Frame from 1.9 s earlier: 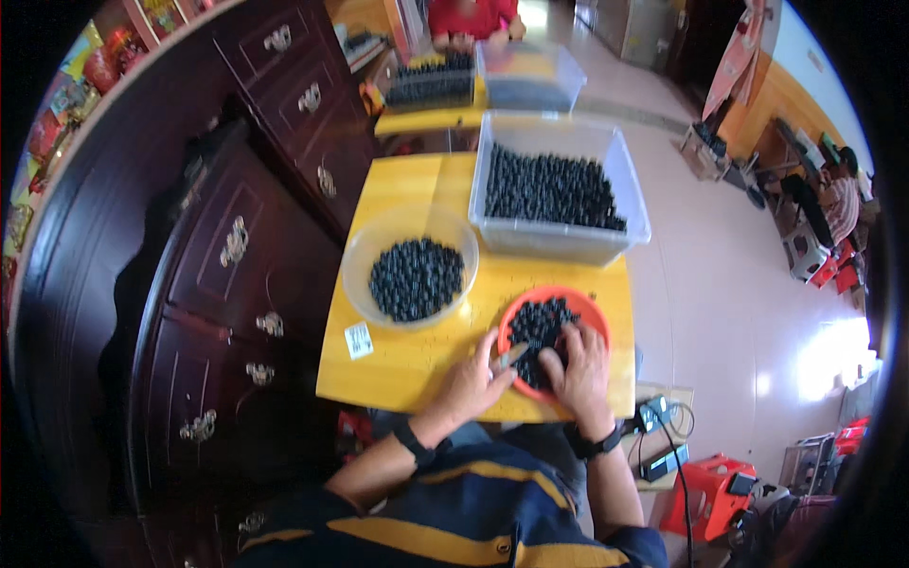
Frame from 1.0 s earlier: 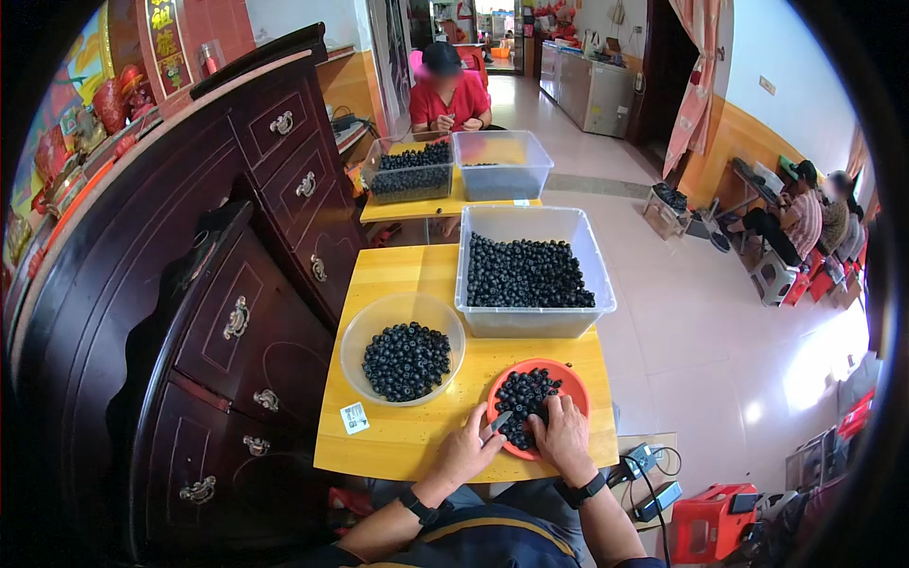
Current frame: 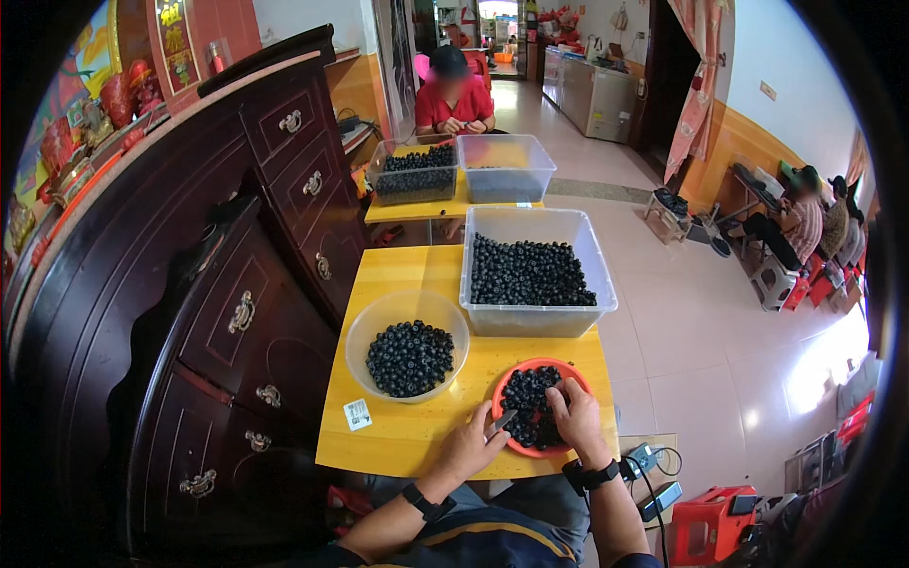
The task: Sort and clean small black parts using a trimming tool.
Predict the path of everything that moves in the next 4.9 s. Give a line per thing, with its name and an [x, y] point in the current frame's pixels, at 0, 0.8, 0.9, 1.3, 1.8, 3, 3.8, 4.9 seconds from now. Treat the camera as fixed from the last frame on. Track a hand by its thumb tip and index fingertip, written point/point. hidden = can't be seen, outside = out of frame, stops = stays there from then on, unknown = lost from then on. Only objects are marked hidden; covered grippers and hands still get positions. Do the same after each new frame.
small metal trimming knife: [501, 422] [502, 423] [498, 423] [540, 459] [539, 453] [474, 459] [476, 468] [511, 444]
handful of small black parts: [560, 405] [573, 411] [586, 418] [557, 452] [546, 458] [521, 469] [520, 475] [536, 476]
left hand: [506, 435]/[488, 404] [507, 435]/[487, 405] [505, 436]/[484, 408] [550, 468]/[544, 447] [537, 463]/[533, 447] [508, 451]/[506, 443] [508, 464]/[512, 450] [523, 463]/[499, 452]
right hand: [550, 391]/[555, 391] [572, 381]/[566, 394] [593, 383]/[583, 395] [563, 420]/[555, 423] [548, 424]/[539, 426] [531, 435]/[510, 441] [518, 447]/[504, 454] [530, 446]/[521, 447]

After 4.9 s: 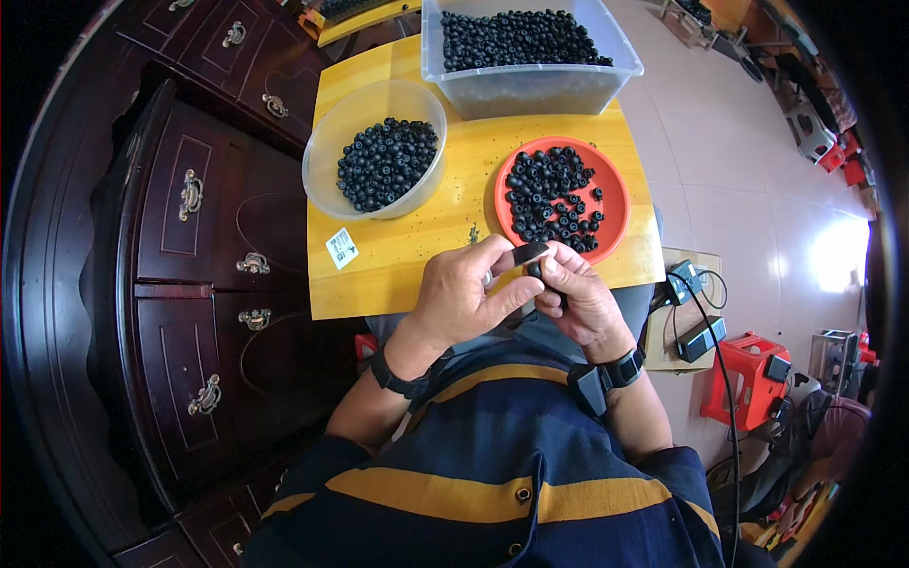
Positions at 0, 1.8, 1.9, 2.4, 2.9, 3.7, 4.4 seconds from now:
small metal trimming knife: [523, 256] [529, 254] [529, 256] [534, 259] [533, 254] [529, 249] [372, 190]
handful of small black parts: [561, 300] [559, 297] [559, 298] [562, 299] [560, 296] [563, 282] [556, 276]
small round black part: [533, 268] [533, 267] [533, 269] [533, 270] [533, 266] [547, 254] hidden
left hand: [541, 283]/[509, 267] [551, 278]/[515, 261] [551, 279]/[514, 260] [552, 279]/[517, 263] [551, 273]/[521, 254] [543, 266]/[527, 249] [410, 163]/[388, 139]
right hand: [549, 257]/[537, 258] [545, 255]/[540, 256] [544, 256]/[539, 257] [548, 258]/[542, 258] [546, 252]/[539, 253] [560, 245]/[549, 248] [557, 237]/[548, 249]

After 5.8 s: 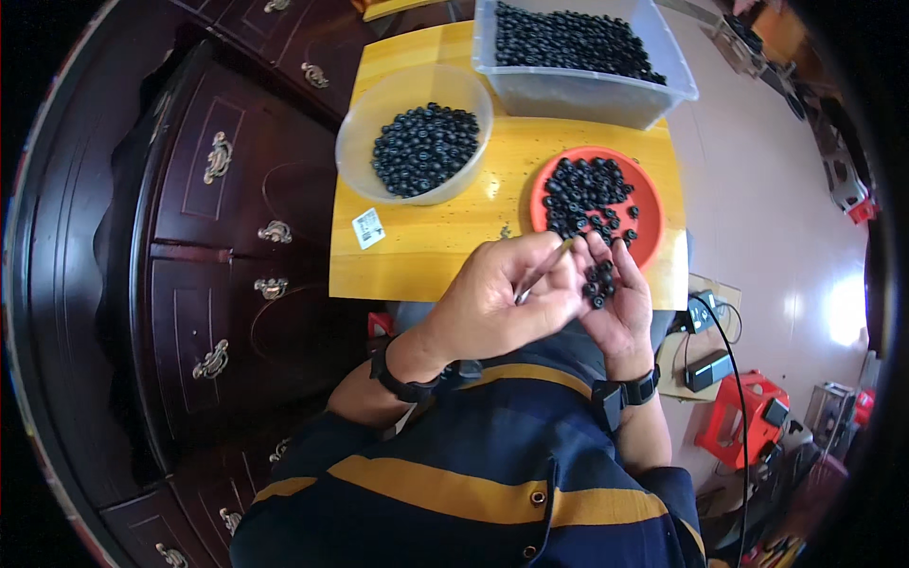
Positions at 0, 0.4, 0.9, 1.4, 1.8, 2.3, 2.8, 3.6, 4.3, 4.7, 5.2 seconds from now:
small metal trimming knife: [544, 268] [580, 283] [571, 282] [522, 280] [519, 282] [546, 301] [550, 255] [566, 257] [571, 291] [571, 283] [514, 246]
handful of small black parts: [599, 283] [590, 288] [587, 291] [581, 305] [583, 308] [576, 305] [580, 298] [583, 302] [582, 306] [579, 306] [579, 286]
left hand: [567, 305]/[565, 295] [578, 291]/[579, 258] [565, 296]/[561, 275] [567, 276]/[562, 267] [561, 278]/[561, 263] [563, 275]/[565, 268] [556, 269]/[542, 263] [575, 276]/[548, 261] [561, 275]/[578, 250] [561, 280]/[573, 255] [529, 243]/[532, 220]
right hand: [623, 243]/[593, 234] [612, 239]/[569, 222] [596, 244]/[561, 232] [581, 260]/[563, 259] [579, 265]/[572, 264] [580, 259]/[575, 265] [587, 254]/[575, 257] [580, 254]/[574, 255] [585, 254]/[575, 254] [582, 257]/[574, 261] [600, 244]/[567, 234]

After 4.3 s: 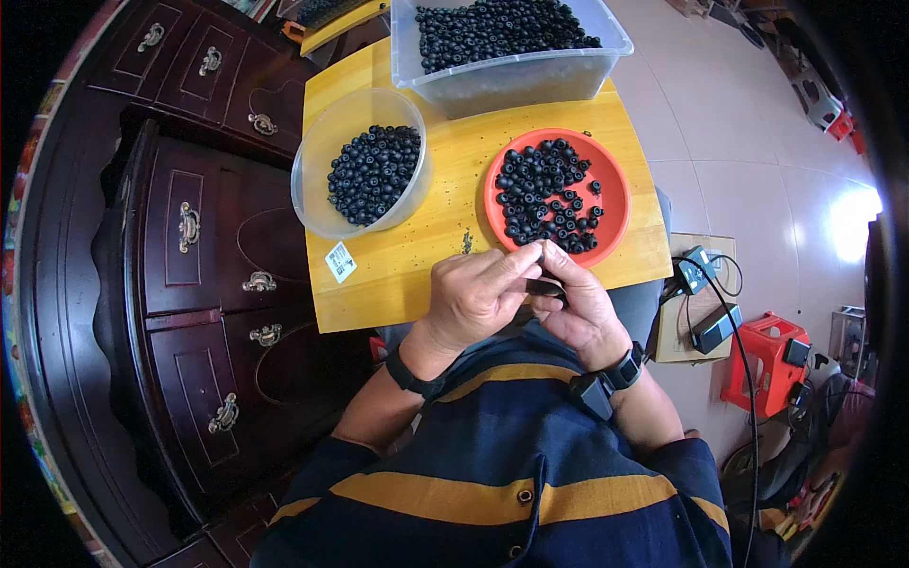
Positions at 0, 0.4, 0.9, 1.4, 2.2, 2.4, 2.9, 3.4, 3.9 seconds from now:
small metal trimming knife: [540, 287] [540, 278] [468, 255] [553, 281] [516, 271] [495, 253] [507, 251] [528, 250] [538, 255]
handful of small black parts: [557, 298] [554, 299] [551, 278] [561, 285] [557, 296] [559, 298] [559, 289] stops
left hand: [528, 272]/[537, 245] [530, 276]/[534, 250] [484, 249]/[481, 226] [546, 291]/[541, 269] [525, 272]/[517, 257] [533, 265]/[533, 257] [527, 263]/[515, 257] [548, 274]/[508, 264] [546, 268]/[514, 263]
right hand: [549, 245]/[539, 247] [548, 249]/[540, 254] [565, 230]/[527, 229] [562, 234]/[522, 230] [540, 251]/[535, 253] [543, 252]/[539, 255] [557, 240]/[541, 242] [549, 246]/[540, 250] [550, 244]/[543, 245]

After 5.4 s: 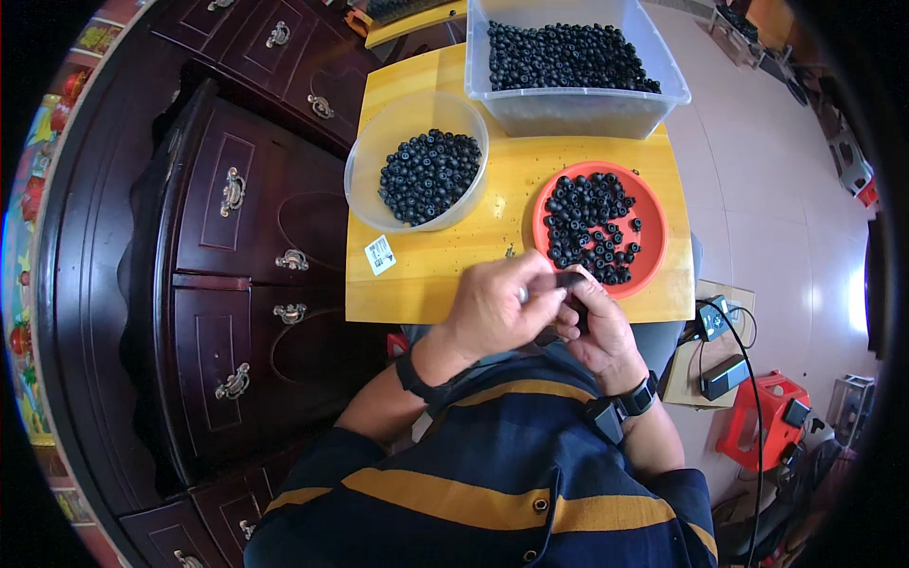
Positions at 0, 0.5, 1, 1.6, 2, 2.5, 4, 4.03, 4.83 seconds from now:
small metal trimming knife: [554, 283] [557, 286] [581, 307] [556, 292] [549, 293] [562, 280] [558, 294] [558, 293] [577, 292]
left hand: [557, 284]/[548, 280] [556, 298]/[551, 282] [573, 313]/[571, 295] [565, 294]/[555, 279] [564, 298]/[550, 284] [578, 305]/[550, 280] [569, 302]/[567, 276] [568, 301]/[565, 275] [563, 298]/[574, 270]
right hand: [579, 269]/[573, 283] [605, 250]/[564, 240] [603, 257]/[562, 245] [574, 280]/[564, 281] [577, 279]/[567, 272] [585, 282]/[573, 279] [582, 280]/[577, 285] [582, 278]/[576, 285] [593, 262]/[552, 254]

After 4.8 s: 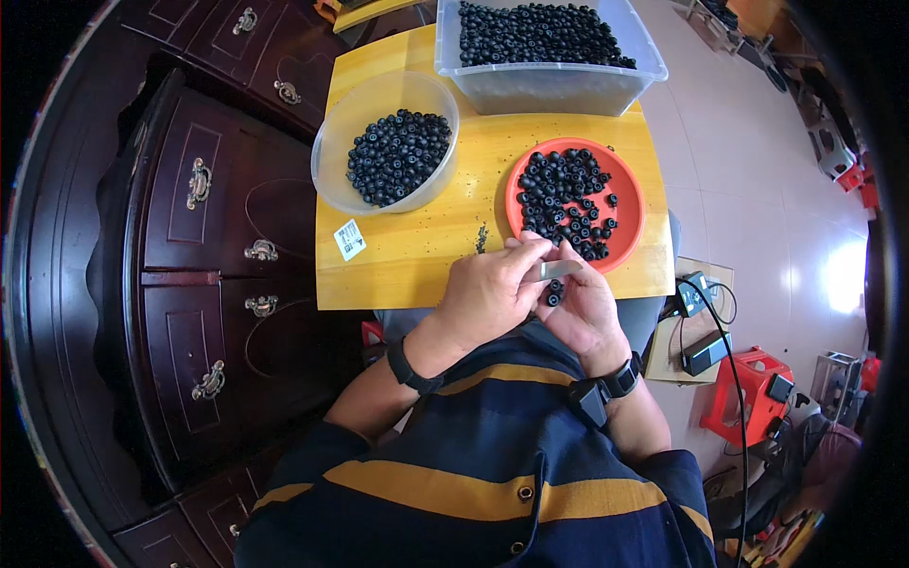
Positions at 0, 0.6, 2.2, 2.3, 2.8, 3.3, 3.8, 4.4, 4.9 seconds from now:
small metal trimming knife: [554, 270] [526, 255] [545, 255] [545, 254] [545, 251] [549, 249] [553, 245] [554, 246] [558, 239]
handful of small black parts: [554, 293] [557, 291] [571, 296] [571, 296] [570, 296] [572, 293] [577, 290] stops
left hand: [540, 277]/[550, 248] [542, 259]/[546, 239] [558, 272]/[526, 256] [558, 272]/[527, 256] [558, 269]/[524, 256] [561, 265]/[527, 254] [570, 267]/[528, 250] [568, 264]/[531, 250] [577, 265]/[536, 247]
right hand: [569, 239]/[526, 233] [564, 245]/[539, 239] [564, 256]/[558, 250] [564, 256]/[558, 250] [560, 258]/[556, 251] [565, 258]/[556, 247] [572, 253]/[564, 244] [578, 246]/[566, 234] [581, 247]/[573, 243]

